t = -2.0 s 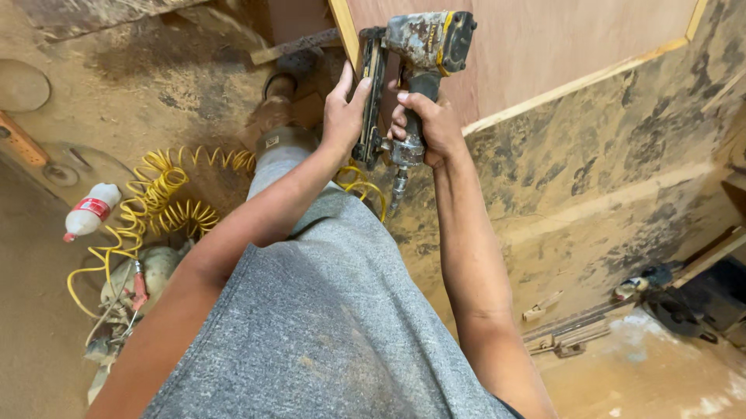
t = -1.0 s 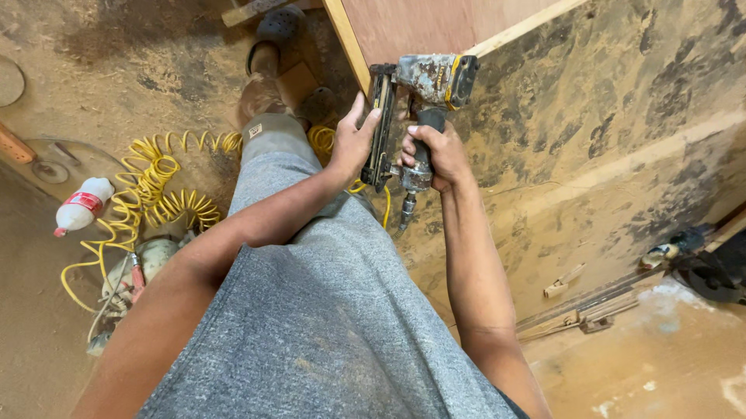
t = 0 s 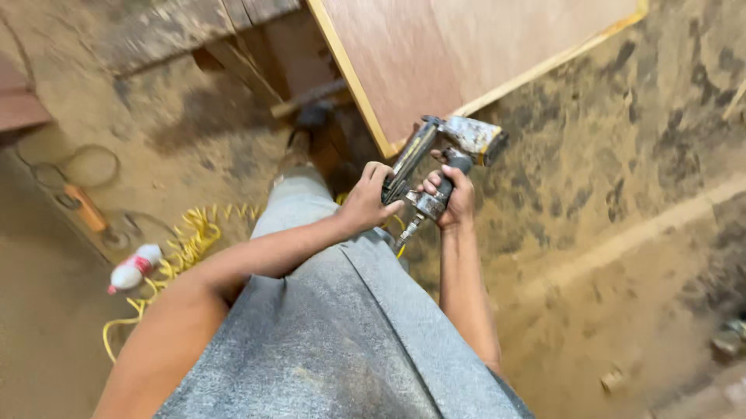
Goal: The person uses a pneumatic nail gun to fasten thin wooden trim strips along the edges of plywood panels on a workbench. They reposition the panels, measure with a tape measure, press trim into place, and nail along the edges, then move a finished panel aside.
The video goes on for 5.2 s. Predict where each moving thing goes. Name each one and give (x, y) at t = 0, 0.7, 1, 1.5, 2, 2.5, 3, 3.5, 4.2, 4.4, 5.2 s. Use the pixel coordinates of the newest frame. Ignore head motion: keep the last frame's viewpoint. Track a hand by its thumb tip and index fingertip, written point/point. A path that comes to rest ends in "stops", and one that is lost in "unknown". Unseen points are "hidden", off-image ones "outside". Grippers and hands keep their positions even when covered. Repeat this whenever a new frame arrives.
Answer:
pneumatic nail gun: (445, 161) (431, 121) (367, 54) outside outside outside outside outside outside outside outside
yellow coiled air hose: (192, 242) (347, 179) (292, 159) (168, 99) (124, 54) outside outside outside outside outside (51, 78)
left hand: (399, 205)/(391, 175) (345, 84)/(353, 86) (246, 37)/(267, 42) outside/(182, 13) outside outside outside outside outside outside outside
right hand: (446, 168)/(435, 154) (436, 132)/(425, 121) (392, 97)/(382, 112) (232, 25)/(219, 9) outside outside outside outside outside outside outside

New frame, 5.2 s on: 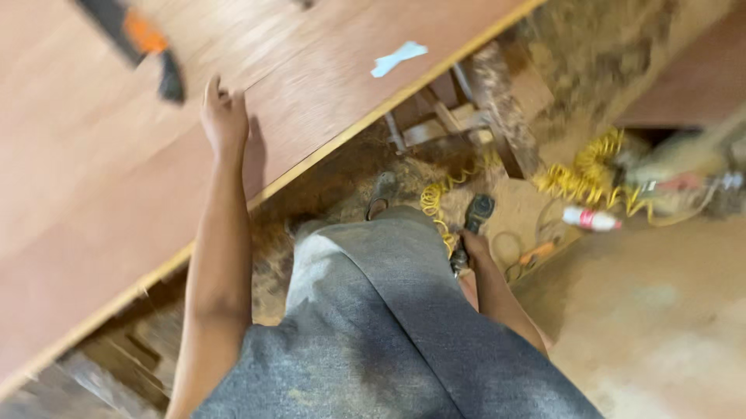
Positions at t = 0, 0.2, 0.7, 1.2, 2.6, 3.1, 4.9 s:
pneumatic nail gun: (473, 223) (482, 260) (496, 280) (500, 262) hidden (523, 179) hidden
hand saw with orange and black handle: (138, 35) (138, 35) (138, 35) hidden (126, 47) (466, 44) hidden
yellow coiled air hose: (577, 180) (594, 180) (496, 238) (489, 226) (593, 179) stops
left hand: (241, 80)/(213, 59) (333, 122)/(324, 108) (427, 224)/(426, 214) (467, 258)/(461, 254) (164, 65)/(110, 59) (439, 133)/(439, 109) (408, 117)/(405, 107)
right hand: (456, 222)/(455, 232) (477, 242)/(469, 248) (483, 276)/(483, 273) (479, 259)/(485, 265) (415, 188)/(416, 179) (441, 127)/(433, 121) (565, 195)/(569, 194)

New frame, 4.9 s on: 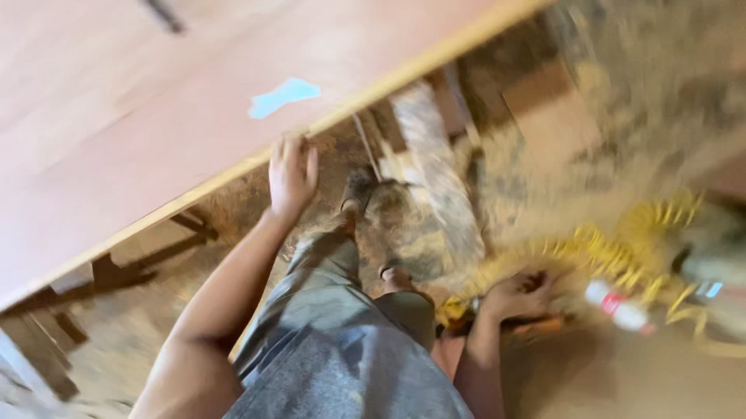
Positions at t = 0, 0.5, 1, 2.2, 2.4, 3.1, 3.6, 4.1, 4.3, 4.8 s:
black and yellow tape measure: hidden hidden outside (681, 223) outside outside outside outside outside outside
pale blue nail strips: (283, 98) (251, 102) (290, 122) outside outside outside outside hidden hidden hidden
right hand: (532, 269)/(541, 268) (268, 105)/(257, 79) (311, 110)/(307, 103) outside outside outside outside outside outside outside

